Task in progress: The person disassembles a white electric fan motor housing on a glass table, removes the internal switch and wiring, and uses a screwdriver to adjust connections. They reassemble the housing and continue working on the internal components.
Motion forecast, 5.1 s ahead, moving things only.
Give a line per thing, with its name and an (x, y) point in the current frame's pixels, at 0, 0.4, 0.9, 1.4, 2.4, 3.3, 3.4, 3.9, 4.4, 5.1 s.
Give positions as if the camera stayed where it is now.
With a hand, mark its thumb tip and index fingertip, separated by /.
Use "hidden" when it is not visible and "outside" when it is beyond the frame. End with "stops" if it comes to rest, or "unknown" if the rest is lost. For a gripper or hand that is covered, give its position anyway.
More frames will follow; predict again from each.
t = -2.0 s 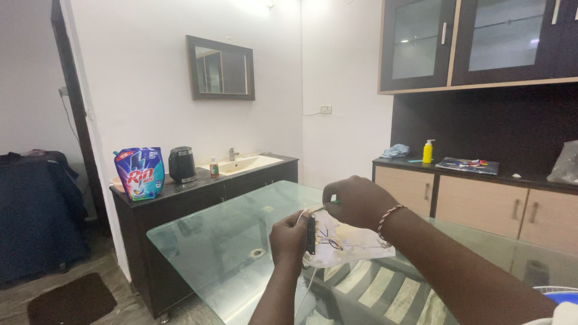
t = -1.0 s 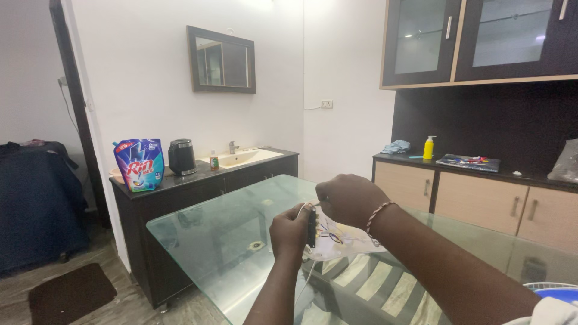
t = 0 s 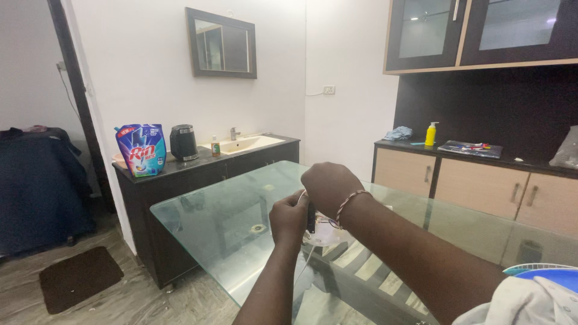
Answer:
white fan body with motor housing: (325, 232) (326, 235) (325, 238) (326, 238) (343, 228) (342, 230) (344, 230) (346, 230) stops
green-handled screwdriver: hidden hidden hidden hidden (319, 199) hidden hidden hidden hidden (331, 205)
left hand: (306, 192)/(306, 194) (309, 195)/(307, 202) (307, 196)/(305, 198) (308, 199)/(304, 196) (313, 199)/(306, 198) (316, 200)/(309, 198) (317, 201)/(309, 198) stops
right hand: (316, 193)/(320, 193) (311, 196)/(316, 191) (311, 195)/(317, 194) (312, 197)/(316, 196) (328, 194)/(335, 200) (327, 196)/(331, 197) (329, 193)/(332, 196) (330, 205)/(340, 203) (329, 198)/(332, 198) (332, 203)/(337, 212)

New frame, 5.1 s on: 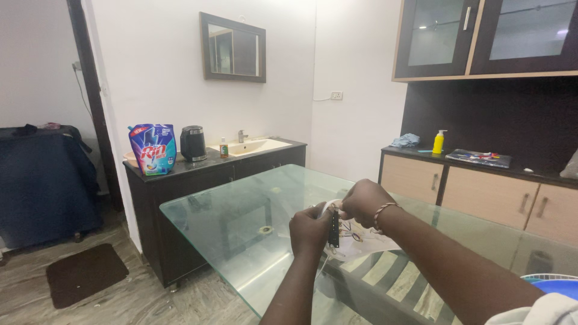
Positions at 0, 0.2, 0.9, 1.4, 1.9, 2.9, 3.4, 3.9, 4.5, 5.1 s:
white fan body with motor housing: (359, 237) (357, 237) (350, 246) (356, 239) (351, 235) (352, 231) stops
green-handled screwdriver: (342, 209) (346, 210) (343, 212) (340, 213) (348, 215) (367, 239) (356, 227) (355, 225) (358, 224) (359, 222)
left hand: (332, 208)/(324, 204) (331, 208)/(324, 205) (332, 207)/(325, 206) (331, 211)/(326, 208) (329, 212)/(321, 208) (332, 217)/(329, 229) (337, 224)/(332, 229) (340, 222)/(333, 227) (335, 218)/(324, 227) (337, 217)/(325, 226)
right hand: (343, 207)/(348, 216) (348, 208)/(347, 212) (346, 218)/(352, 219) (346, 214)/(349, 220) (349, 214)/(352, 219) (355, 241)/(362, 231) (343, 231)/(346, 226) (347, 229)/(349, 228) (358, 225)/(354, 219) (358, 226)/(355, 219)

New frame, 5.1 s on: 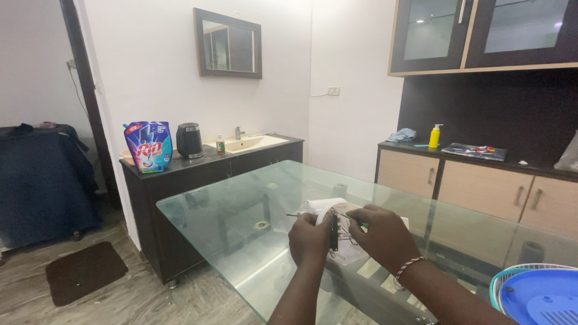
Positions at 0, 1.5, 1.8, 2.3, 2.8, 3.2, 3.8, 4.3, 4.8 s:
white fan body with motor housing: (347, 227) (335, 230) (345, 230) (338, 228) (340, 228) (341, 228) (334, 221) (339, 231) (336, 235)
left hand: (331, 214)/(320, 224) (332, 218)/(321, 212) (334, 222)/(324, 215) (333, 220)/(321, 213) (336, 223)/(326, 216) (336, 223)/(323, 215) (337, 224)/(326, 217) (338, 230)/(325, 222) (334, 239)/(324, 230)
right hand: (352, 223)/(349, 216) (340, 226)/(344, 228) (349, 220)/(349, 226) (350, 225)/(348, 225) (345, 222)/(350, 226) (351, 223)/(349, 229) (342, 239)/(352, 238) (349, 233)/(353, 239) (347, 243)/(352, 243)

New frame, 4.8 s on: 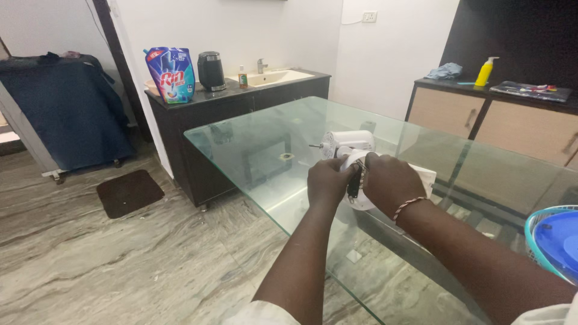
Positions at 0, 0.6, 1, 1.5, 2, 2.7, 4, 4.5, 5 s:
white fan body with motor housing: (359, 163) (362, 168) (361, 170) (364, 186) (366, 188) (368, 186) stops
green-handled screwdriver: hidden hidden (363, 180) (362, 209) (363, 223) (363, 244) (417, 238) (460, 243) (446, 241)
left hand: (357, 167)/(346, 159) (358, 174)/(349, 164) (357, 177)/(347, 167) (351, 205)/(343, 195) (349, 211)/(334, 201) (355, 220)/(334, 212) stops
right hand: (371, 171)/(376, 171) (368, 175)/(370, 179) (365, 180)/(363, 184) (359, 212)/(360, 217) (359, 225)/(360, 226) (361, 245)/(359, 239) (424, 251)/(423, 242) (453, 250)/(450, 244) (443, 248)/(449, 248)

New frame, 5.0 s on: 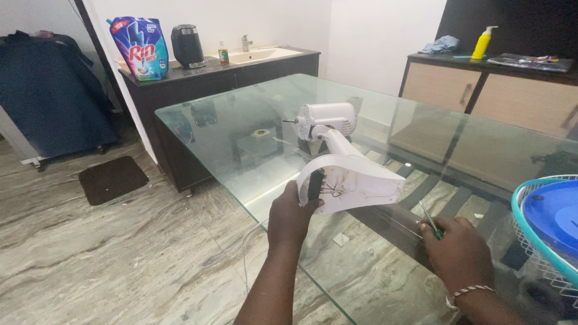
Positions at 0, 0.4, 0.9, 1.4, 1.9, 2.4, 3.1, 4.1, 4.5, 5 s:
white fan body with motor housing: (344, 159) (346, 161) (349, 160) (350, 158) (350, 158) (351, 156) (354, 156) (354, 159) (353, 159) (357, 153)
green-handled screwdriver: (431, 221) (376, 200) (358, 198) (358, 195) (345, 198) (349, 198) (349, 201) (346, 204) (350, 203) (357, 197)
left hand: (323, 202)/(306, 194) (321, 202)/(309, 190) (325, 207)/(316, 186) (321, 204)/(308, 184) (322, 203)/(309, 175) (314, 195)/(309, 179) (314, 192)/(309, 181) (317, 193)/(313, 183) (325, 205)/(314, 184) (334, 197)/(323, 177)
right hand: (426, 229)/(433, 229) (355, 209)/(355, 205) (338, 210)/(335, 206) (337, 207)/(334, 204) (325, 205)/(324, 198) (330, 208)/(332, 202) (329, 209)/(331, 206) (328, 211)/(332, 210) (326, 210)/(332, 213) (334, 203)/(341, 204)

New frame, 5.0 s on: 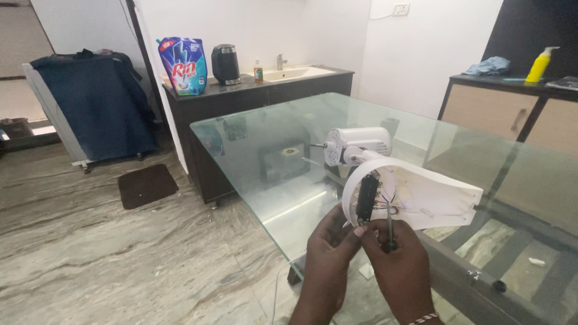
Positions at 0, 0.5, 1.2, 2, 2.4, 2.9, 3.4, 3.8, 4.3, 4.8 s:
white fan body with motor housing: (393, 180) (395, 153) (389, 145) (384, 129) (382, 131) (385, 128) (383, 125) (384, 122) (385, 123) (374, 122)
green-handled screwdriver: (390, 228) (385, 183) (373, 167) (367, 145) (351, 152) (345, 146) (345, 139) (350, 140) (347, 138) (368, 138)
left hand: (364, 227)/(352, 202) (356, 192)/(338, 165) (341, 174)/(327, 152) (330, 154)/(334, 145) (332, 156)/(334, 147) (340, 152)/(339, 145) (336, 156)/(334, 143) (342, 150)/(338, 142) (343, 150)/(336, 142) (339, 151)/(331, 132)
right hand: (364, 232)/(371, 234) (358, 188)/(363, 197) (341, 173)/(353, 183) (374, 159)/(374, 157) (352, 159)/(360, 155) (345, 154)/(345, 164) (350, 149)/(346, 162) (347, 150)/(355, 141) (341, 150)/(347, 160) (371, 141)/(370, 136)

